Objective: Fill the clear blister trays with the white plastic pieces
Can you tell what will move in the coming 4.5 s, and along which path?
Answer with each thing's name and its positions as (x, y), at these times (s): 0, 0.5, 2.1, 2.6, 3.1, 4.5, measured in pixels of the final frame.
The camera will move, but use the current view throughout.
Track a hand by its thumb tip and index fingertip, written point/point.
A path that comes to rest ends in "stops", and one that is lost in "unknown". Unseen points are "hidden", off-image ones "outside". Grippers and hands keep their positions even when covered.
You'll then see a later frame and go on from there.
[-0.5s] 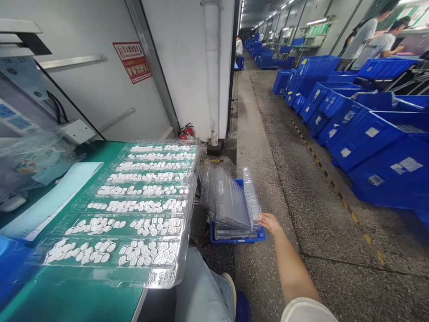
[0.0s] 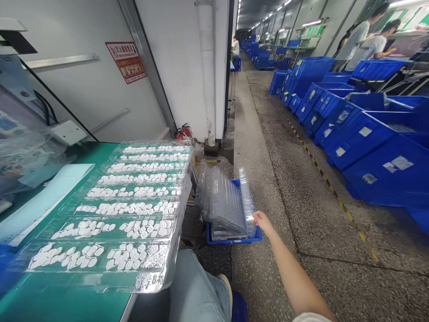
clear blister tray: (247, 202) (257, 207) hidden (334, 256) (267, 264) (293, 260)
clear blister tray: hidden hidden (283, 274) (267, 217) (257, 220) (268, 212)
right hand: (251, 213)/(250, 214) (263, 213)/(262, 218) unknown

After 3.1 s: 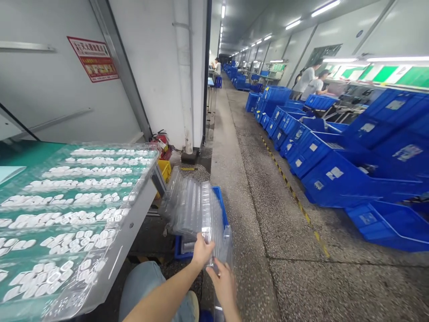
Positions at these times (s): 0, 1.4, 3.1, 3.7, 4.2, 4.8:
clear blister tray: (224, 268) (253, 262) (214, 242) (214, 248) (213, 251) (222, 246)
clear blister tray: (209, 222) (226, 215) (189, 210) stops
left hand: (211, 238)/(209, 236) (193, 240)/(193, 242) (184, 248)/(182, 244) (181, 249)/(178, 246) (178, 250)/(176, 246) (178, 245)/(176, 244)
right hand: (212, 266)/(214, 259) (264, 234)/(263, 240) (191, 242)/(194, 244) (194, 241)/(197, 247) (189, 249)/(192, 253) (207, 243)/(208, 244)

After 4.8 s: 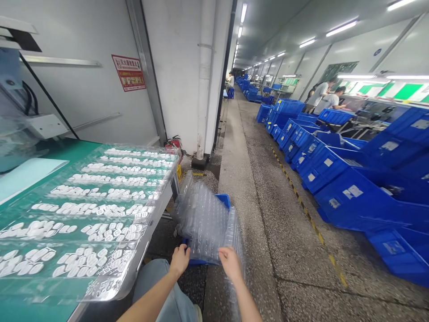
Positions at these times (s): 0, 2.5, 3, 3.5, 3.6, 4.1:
clear blister tray: (233, 255) (116, 176) (103, 170) (155, 133) (150, 134) (120, 185)
left hand: (189, 249)/(186, 247) (11, 224)/outside outside outside (10, 176)/(33, 182) outside/(11, 171)
right hand: (218, 249)/(219, 250) (224, 122)/(223, 125) (216, 126)/(212, 128) (183, 175)/(187, 169) (146, 190)/(158, 187) (137, 234)/(145, 223)

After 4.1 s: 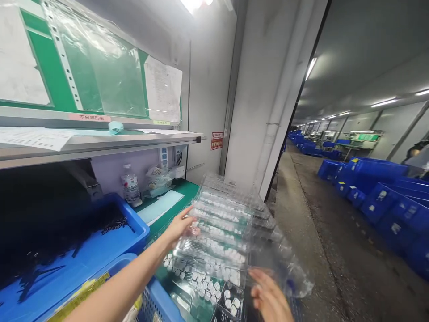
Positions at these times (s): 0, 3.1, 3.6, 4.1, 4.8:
clear blister tray: (245, 234) (221, 244) (218, 243) (221, 240) (221, 240)
left hand: (195, 220)/(192, 207) (171, 231)/(169, 228) (176, 231)/(174, 225) outside outside

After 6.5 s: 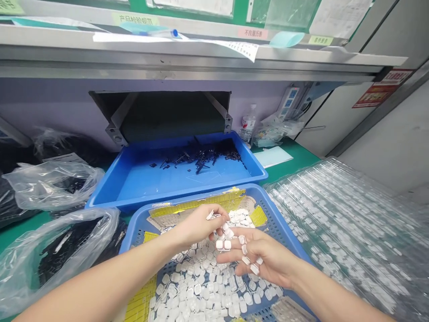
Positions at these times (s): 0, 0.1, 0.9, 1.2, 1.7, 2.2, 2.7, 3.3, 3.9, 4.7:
handful of white plastic pieces: (235, 243) (235, 246) (239, 239) (239, 239) (240, 238) (240, 236) (236, 230) (240, 233) (235, 236) (245, 237)
left hand: (230, 217)/(228, 222) (230, 216)/(227, 222) (231, 217)/(228, 223) (235, 228)/(232, 227) (231, 221)/(229, 224) (234, 223)/(233, 225) (232, 214)/(232, 219) (231, 210)/(231, 219) (241, 229)/(241, 236) (233, 232)/(249, 221)
right hand: (249, 262)/(223, 237) (251, 262)/(221, 236) (237, 224)/(225, 229) (239, 222)/(226, 228) (240, 230)/(225, 227) (236, 226)/(234, 234) (237, 233)/(246, 235) (242, 220)/(233, 219) (234, 223)/(226, 231) (243, 216)/(235, 221)

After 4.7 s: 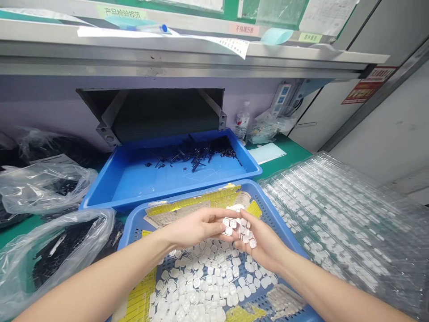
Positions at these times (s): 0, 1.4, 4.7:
clear blister tray: (339, 224) (339, 224) (325, 227)
handful of white plastic pieces: (240, 230) (248, 235) hidden
left hand: (229, 225)/(244, 215) (227, 240)/(209, 238) unknown
right hand: (238, 210)/(231, 215) (237, 216)/(234, 220) (424, 239)/(413, 239)

